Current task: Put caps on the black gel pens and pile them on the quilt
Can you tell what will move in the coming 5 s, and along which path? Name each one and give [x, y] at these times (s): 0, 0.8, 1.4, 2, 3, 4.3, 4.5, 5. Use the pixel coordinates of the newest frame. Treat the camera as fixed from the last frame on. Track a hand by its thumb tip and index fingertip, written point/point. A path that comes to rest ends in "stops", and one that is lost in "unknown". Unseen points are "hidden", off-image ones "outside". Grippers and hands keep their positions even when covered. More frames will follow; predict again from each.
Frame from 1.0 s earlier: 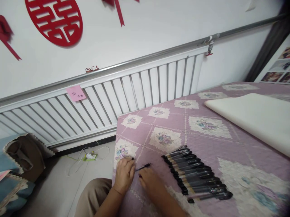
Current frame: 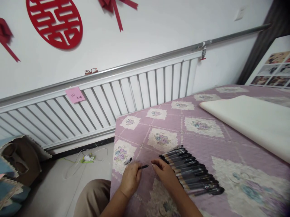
black gel pen: [140, 168] [141, 169] [141, 170] [141, 170] [141, 170] [138, 175] [140, 177] [140, 177]
clear and black pen cap: [129, 161] [129, 161] [129, 161] [129, 161] [129, 161] [129, 161] [129, 161] [142, 164]
left hand: [139, 169]/[142, 167] [141, 171]/[143, 170] [141, 171]/[144, 170] [140, 171]/[144, 169] [141, 171]/[144, 170] [130, 163]/[132, 158] [126, 163]/[126, 158] [139, 166]/[141, 164]
right hand: [153, 164]/[150, 162] [150, 169]/[147, 168] [150, 170]/[147, 170] [148, 167]/[149, 174] [148, 169]/[149, 172] [148, 174]/[146, 175] [149, 171]/[147, 169] [150, 167]/[148, 161]

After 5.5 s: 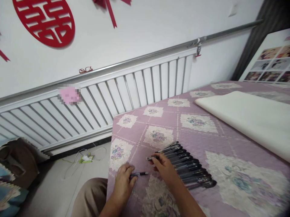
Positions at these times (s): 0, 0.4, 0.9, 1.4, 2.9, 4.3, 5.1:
clear and black pen cap: [151, 159] [152, 160] [145, 165] [141, 168] hidden hidden hidden
left hand: [134, 175]/[136, 167] [131, 172]/[133, 172] [132, 173]/[134, 174] [131, 173]/[134, 174] [170, 159]/[172, 159] [187, 194]/[185, 179] [179, 190]/[185, 189]
right hand: [152, 156]/[151, 156] [152, 157]/[151, 154] [148, 162]/[145, 158] [143, 166]/[139, 163] [207, 148]/[203, 147] [194, 151]/[191, 147] [204, 154]/[200, 151]

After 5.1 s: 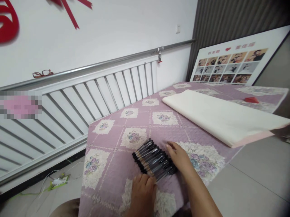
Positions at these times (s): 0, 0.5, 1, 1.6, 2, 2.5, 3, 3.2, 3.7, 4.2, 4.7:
left hand: [151, 183]/[155, 180] [149, 180]/[154, 176] [152, 182]/[155, 179] [148, 175]/[146, 161] [139, 159]/[131, 153] [144, 162]/[134, 153] [155, 179]/[146, 159] [154, 177]/[147, 159] [151, 175]/[141, 158] [152, 178]/[142, 159] [153, 178]/[143, 160]
right hand: [167, 144]/[165, 142] [167, 149]/[165, 147] [162, 152]/[160, 149] [161, 148]/[159, 147] [160, 147]/[158, 146] [161, 147]/[158, 146] [156, 148]/[153, 144] [154, 148]/[152, 145] [158, 147]/[155, 145] [159, 147]/[156, 145] [160, 147]/[158, 144]

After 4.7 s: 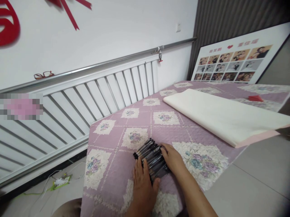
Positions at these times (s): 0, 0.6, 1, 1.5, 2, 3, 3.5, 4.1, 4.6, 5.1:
left hand: [154, 179]/[144, 160] [154, 179]/[146, 160] [155, 178]/[147, 160] [150, 171]/[141, 156] [143, 151]/[141, 145] [144, 147]/[145, 143] [141, 147]/[141, 142] [135, 162]/[137, 155] [97, 176]/[94, 156] [87, 172]/[90, 152]
right hand: [162, 147]/[159, 144] [162, 149]/[160, 145] [162, 149]/[161, 144] [161, 149]/[160, 145] [163, 148]/[161, 144] [170, 148]/[168, 144] [179, 146]/[179, 144] [189, 156]/[190, 154] [134, 185]/[132, 159] [114, 183]/[113, 157]

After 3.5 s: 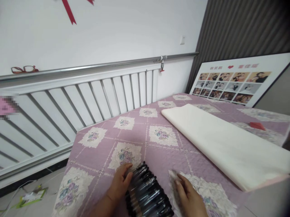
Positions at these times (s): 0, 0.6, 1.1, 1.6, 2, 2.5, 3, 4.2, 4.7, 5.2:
left hand: [131, 173]/[132, 165] [120, 197]/[124, 184] outside/[63, 195] outside/[55, 192] outside outside/[70, 201] [54, 197]/[58, 186] outside outside outside
right hand: [176, 181]/[175, 174] [191, 209]/[190, 196] outside/[113, 210] outside outside unknown

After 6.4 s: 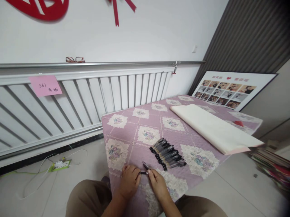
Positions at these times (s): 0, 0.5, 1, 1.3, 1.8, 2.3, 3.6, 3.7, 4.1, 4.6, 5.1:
black gel pen: [141, 173] [142, 174] [141, 173] [141, 173] [141, 172] [140, 173] [133, 174] [131, 174] [131, 173] [129, 173] [133, 172]
left hand: [139, 175]/[141, 173] [139, 174]/[142, 174] [138, 173]/[141, 173] [139, 174]/[141, 173] [139, 173]/[141, 173] [139, 173]/[141, 173] [139, 173]/[141, 174] [138, 172]/[140, 173] [138, 171]/[139, 172] [136, 172]/[138, 171] [130, 174]/[133, 172]
right hand: [148, 170]/[148, 178] [147, 172]/[148, 179] [147, 173]/[147, 173] [147, 172]/[149, 179] [147, 172]/[148, 177] [146, 173]/[147, 173] [148, 172]/[147, 172] [148, 172]/[147, 171] [149, 172]/[148, 171] [146, 171]/[144, 163] [144, 166]/[140, 162]

